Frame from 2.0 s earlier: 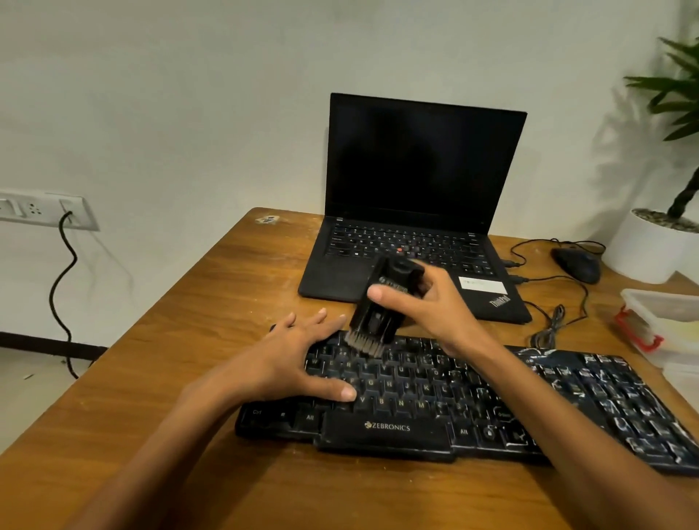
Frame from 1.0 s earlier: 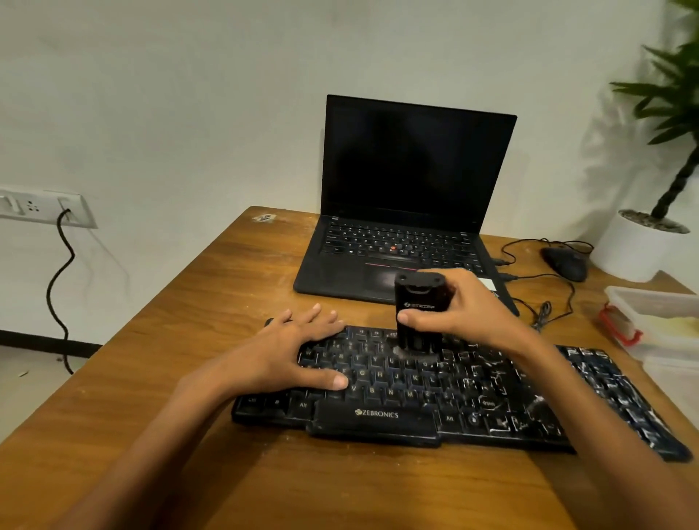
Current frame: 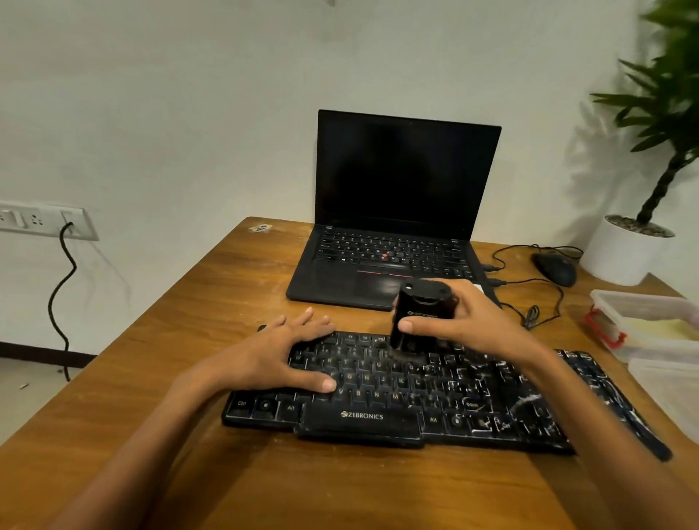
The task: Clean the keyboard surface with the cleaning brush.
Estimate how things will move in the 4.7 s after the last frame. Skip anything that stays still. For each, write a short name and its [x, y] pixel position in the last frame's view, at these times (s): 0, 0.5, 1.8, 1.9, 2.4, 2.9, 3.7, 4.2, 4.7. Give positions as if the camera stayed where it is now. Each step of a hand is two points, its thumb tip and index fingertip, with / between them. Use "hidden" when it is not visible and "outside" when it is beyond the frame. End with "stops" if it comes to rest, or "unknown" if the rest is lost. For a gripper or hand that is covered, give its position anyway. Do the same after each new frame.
black cleaning brush: [421, 316] [388, 307] [429, 323] [391, 316] [382, 326] [419, 324] [402, 321] [425, 307] [398, 342]
left hand: [340, 387]/[342, 315] [357, 381]/[360, 315] [356, 392]/[354, 324] [358, 393]/[355, 324] [355, 389]/[357, 322] [380, 389]/[390, 321] [377, 387]/[381, 319] [376, 385]/[381, 320] [377, 420]/[383, 341]
right hand: [397, 326]/[394, 304] [367, 305]/[368, 290] [400, 327]/[407, 314] [367, 328]/[370, 315] [360, 336]/[362, 323] [397, 325]/[395, 311] [382, 315]/[381, 302] [404, 302]/[410, 290] [376, 356]/[370, 332]

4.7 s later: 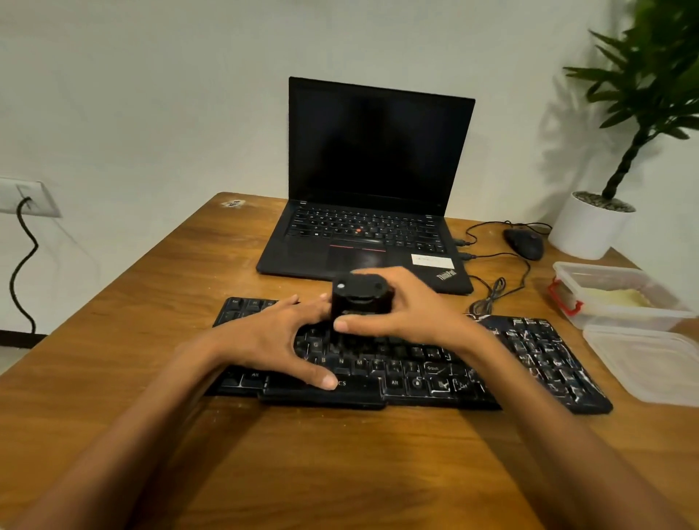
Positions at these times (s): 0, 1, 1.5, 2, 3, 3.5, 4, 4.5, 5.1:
black cleaning brush: [360, 309] [397, 314] [400, 294] [436, 332] [403, 336] [416, 301] [421, 291] [435, 336] [431, 334]
left hand: [339, 383]/[351, 312] [335, 383]/[350, 302] [334, 385]/[348, 303] [350, 395]/[358, 305] [352, 394]/[361, 307] [359, 386]/[365, 293] [361, 384]/[365, 293] [383, 411]/[401, 332] [379, 415]/[401, 336]
right hand: [337, 322]/[334, 300] [379, 312]/[376, 293] [376, 301]/[378, 275] [411, 337]/[406, 315] [376, 348]/[372, 324] [389, 304]/[398, 288] [394, 296]/[403, 278] [409, 346]/[408, 323] [407, 345]/[403, 325]

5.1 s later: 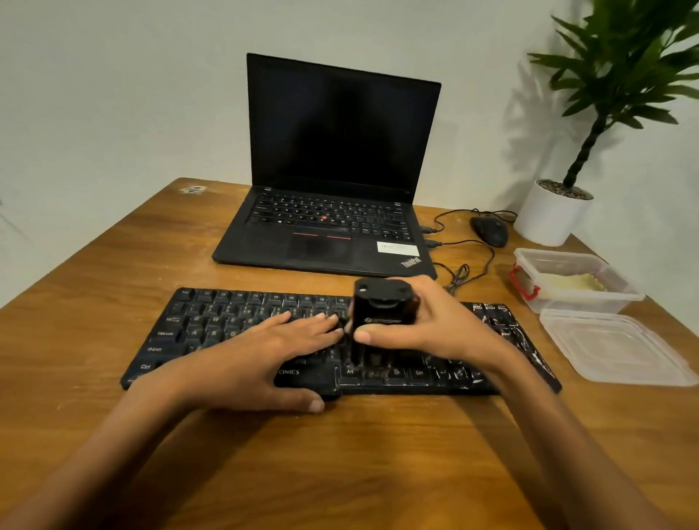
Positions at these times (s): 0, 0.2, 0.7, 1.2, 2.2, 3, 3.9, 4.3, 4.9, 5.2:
black cleaning brush: [382, 321] [431, 317] [402, 321] [386, 315] [418, 282] [425, 277] [365, 289] [376, 265] [412, 274] [389, 269]
left hand: [330, 406]/[357, 324] [333, 407]/[359, 326] [338, 399]/[357, 307] [338, 399]/[356, 310] [347, 377]/[354, 291] [345, 377]/[355, 291] [346, 376]/[352, 290] [349, 372]/[348, 281] [345, 373]/[347, 285] [345, 373]/[345, 287]
right hand: [357, 333]/[355, 313] [397, 328]/[404, 306] [379, 327]/[377, 308] [360, 315]/[366, 296] [395, 291]/[394, 272] [398, 281]/[399, 269] [344, 285]/[345, 274] [352, 269]/[356, 254] [392, 277]/[394, 266] [366, 273]/[369, 263]

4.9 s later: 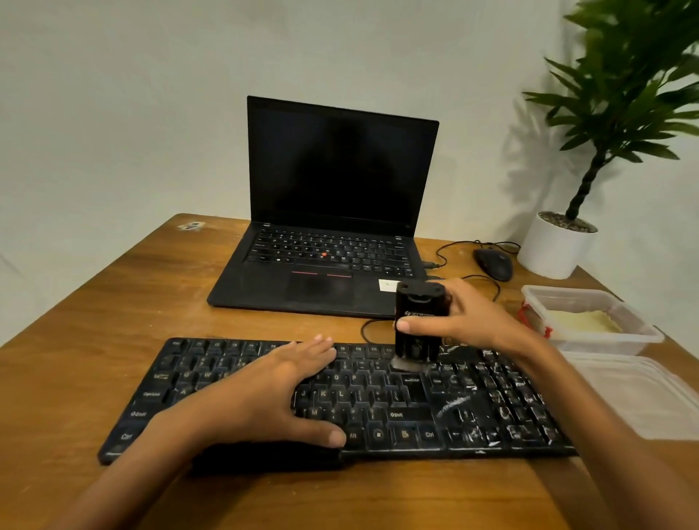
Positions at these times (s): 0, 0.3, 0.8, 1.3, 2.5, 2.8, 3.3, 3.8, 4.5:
black cleaning brush: [418, 322] [393, 317] [412, 299] [399, 304] [491, 317] [501, 321] [457, 315] [480, 311] [499, 351]
left hand: [349, 439]/[349, 333] [349, 439]/[347, 335] [348, 439]/[348, 335] [347, 440]/[349, 334] [407, 423]/[408, 332] [406, 423]/[407, 334] [407, 422]/[406, 334] [411, 422]/[410, 334] [420, 449]/[421, 346]
right hand: [397, 326]/[398, 313] [369, 322]/[372, 309] [389, 299]/[393, 286] [375, 303]/[377, 287] [466, 320]/[467, 306] [476, 324]/[477, 311] [441, 313]/[438, 298] [458, 310]/[457, 297] [480, 360]/[467, 338]

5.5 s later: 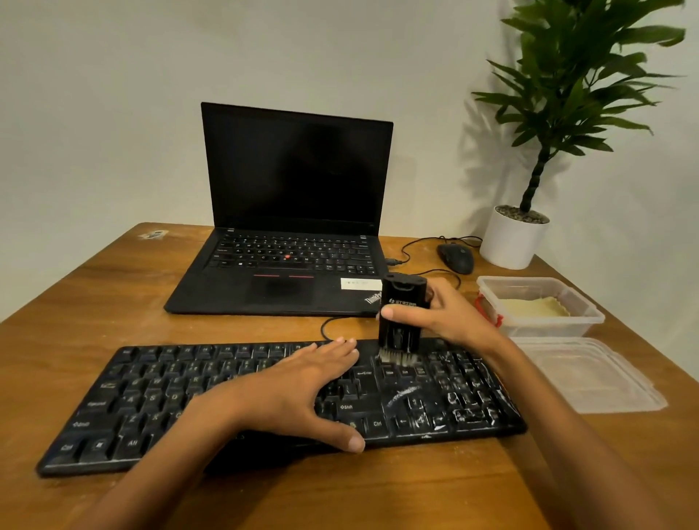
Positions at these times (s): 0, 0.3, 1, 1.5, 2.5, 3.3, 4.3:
black cleaning brush: [401, 316] [403, 313] [461, 355] [439, 347] [421, 372] [424, 377] [471, 388]
left hand: [367, 436]/[372, 338] [367, 438]/[372, 339] [377, 461]/[375, 352] [373, 458]/[375, 350] [385, 466]/[376, 347] [394, 468]/[386, 347] [384, 465]/[388, 356]
right hand: [382, 313]/[378, 295] [386, 313]/[383, 295] [437, 367]/[431, 340] [414, 356]/[409, 333] [399, 370]/[400, 349] [403, 390]/[393, 357] [452, 395]/[436, 367]

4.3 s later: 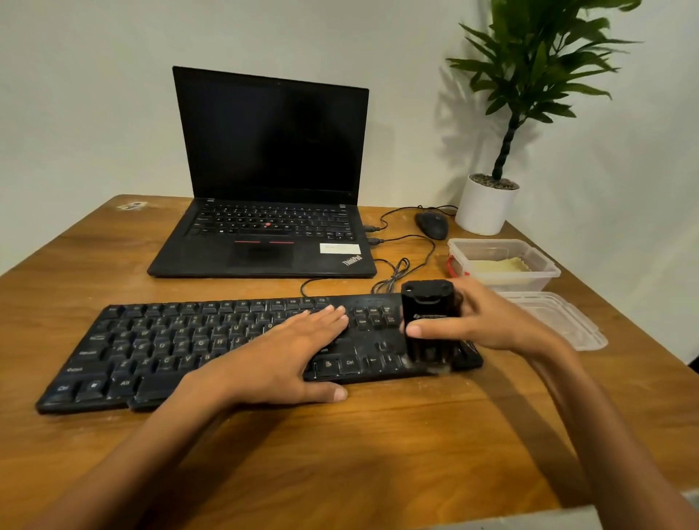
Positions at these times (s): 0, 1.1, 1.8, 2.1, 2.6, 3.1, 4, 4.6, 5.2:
black cleaning brush: [429, 322] [420, 293] [420, 273] [439, 268] [424, 273] [455, 263] [445, 269] [455, 266] [429, 288]
left hand: [355, 393]/[360, 305] [352, 402]/[361, 315] [396, 378]/[391, 297] stops
right hand: [412, 327]/[401, 308] [399, 295]/[400, 276] [400, 279]/[399, 266] [419, 270]/[419, 257] [406, 276]/[408, 260] [434, 261]/[442, 246] [425, 265]/[432, 256] [431, 267]/[437, 252] [408, 294]/[407, 278]

